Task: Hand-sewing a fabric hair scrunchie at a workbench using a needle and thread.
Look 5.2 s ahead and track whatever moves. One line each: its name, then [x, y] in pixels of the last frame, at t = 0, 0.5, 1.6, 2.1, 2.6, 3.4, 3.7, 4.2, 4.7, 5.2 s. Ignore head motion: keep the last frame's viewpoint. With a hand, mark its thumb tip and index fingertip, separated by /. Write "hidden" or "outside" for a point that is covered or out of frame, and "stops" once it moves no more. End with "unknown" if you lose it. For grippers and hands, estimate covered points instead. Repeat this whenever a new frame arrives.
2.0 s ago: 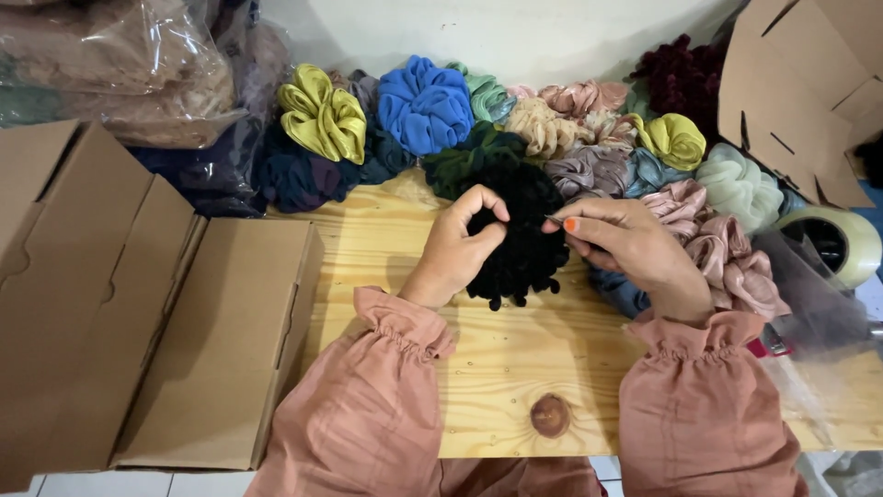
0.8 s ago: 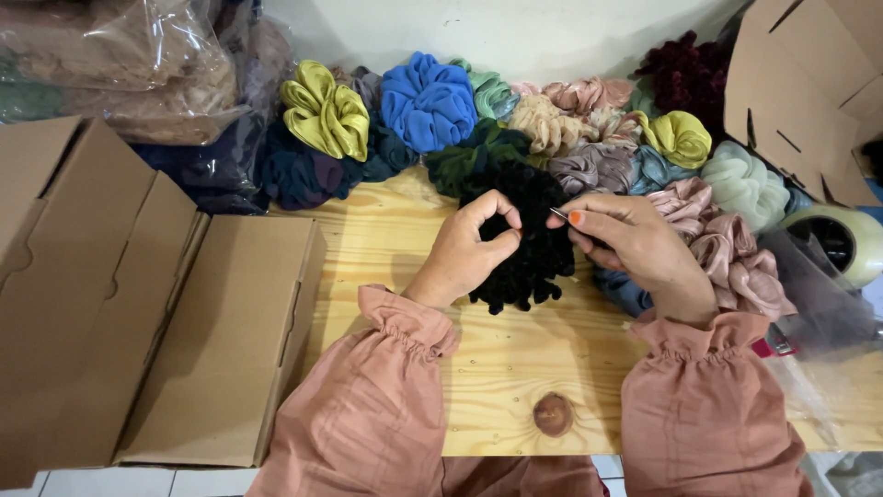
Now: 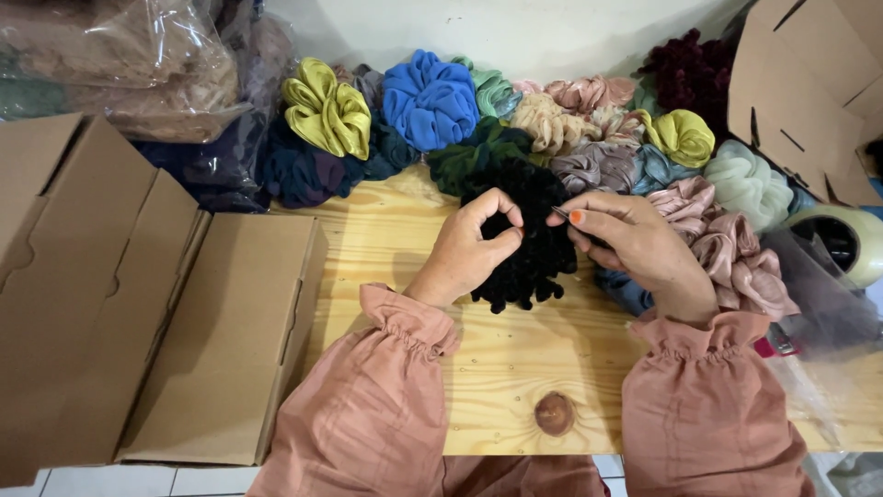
left hand: [521, 232]/[518, 218] [512, 223]/[513, 205] [497, 219]/[500, 182] [499, 225]/[505, 202] [508, 221]/[497, 213] [500, 235]/[519, 165] [503, 239]/[527, 209] [527, 222]/[506, 230] [521, 235]/[510, 221] [516, 235]/[507, 223]

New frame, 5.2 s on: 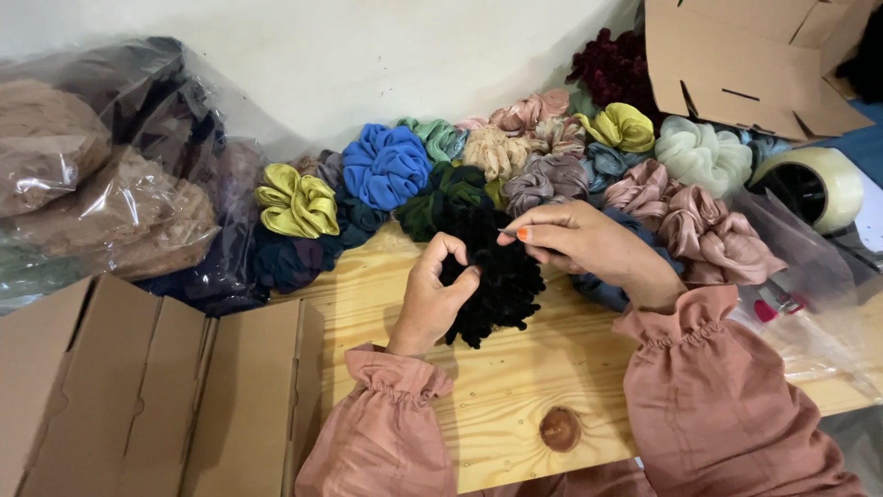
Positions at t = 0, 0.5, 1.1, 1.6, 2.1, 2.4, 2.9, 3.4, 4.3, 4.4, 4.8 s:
left hand: [475, 269]/[462, 260] [472, 266]/[458, 260] [460, 259]/[447, 254] [460, 257]/[446, 254] stops
right hand: [521, 230]/[500, 234] [522, 224]/[502, 232] [521, 226]/[501, 232] [520, 235]/[501, 243] [523, 240]/[502, 249] [522, 245]/[500, 254] [524, 246]/[502, 255] [521, 239]/[497, 244] [518, 242]/[500, 248] [519, 234]/[500, 237] [522, 232]/[503, 229]

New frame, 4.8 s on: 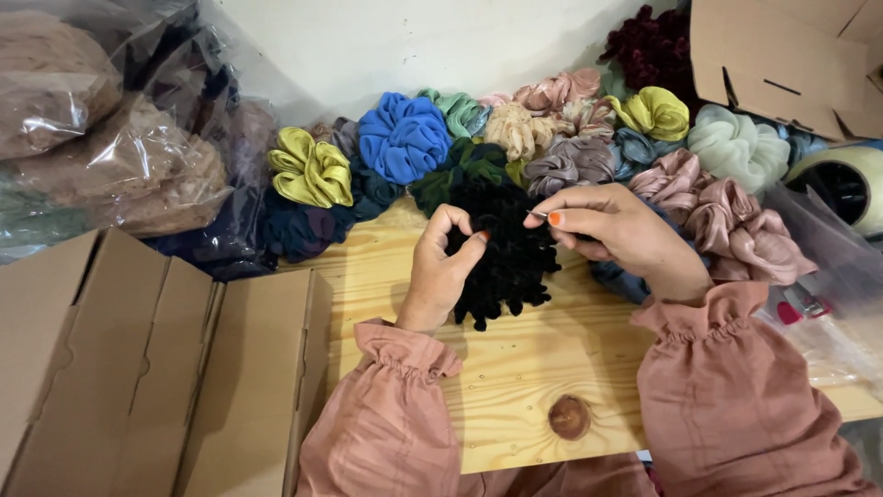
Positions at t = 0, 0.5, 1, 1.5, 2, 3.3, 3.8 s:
small metal needle tool: [539, 215] [539, 213] [529, 255] [525, 233] [526, 229] stops
right hand: [551, 214]/[530, 209] [551, 215]/[531, 212] [546, 257]/[518, 255] [545, 235]/[516, 231] [540, 232]/[513, 228] [543, 225]/[518, 221] [535, 222]/[510, 229]

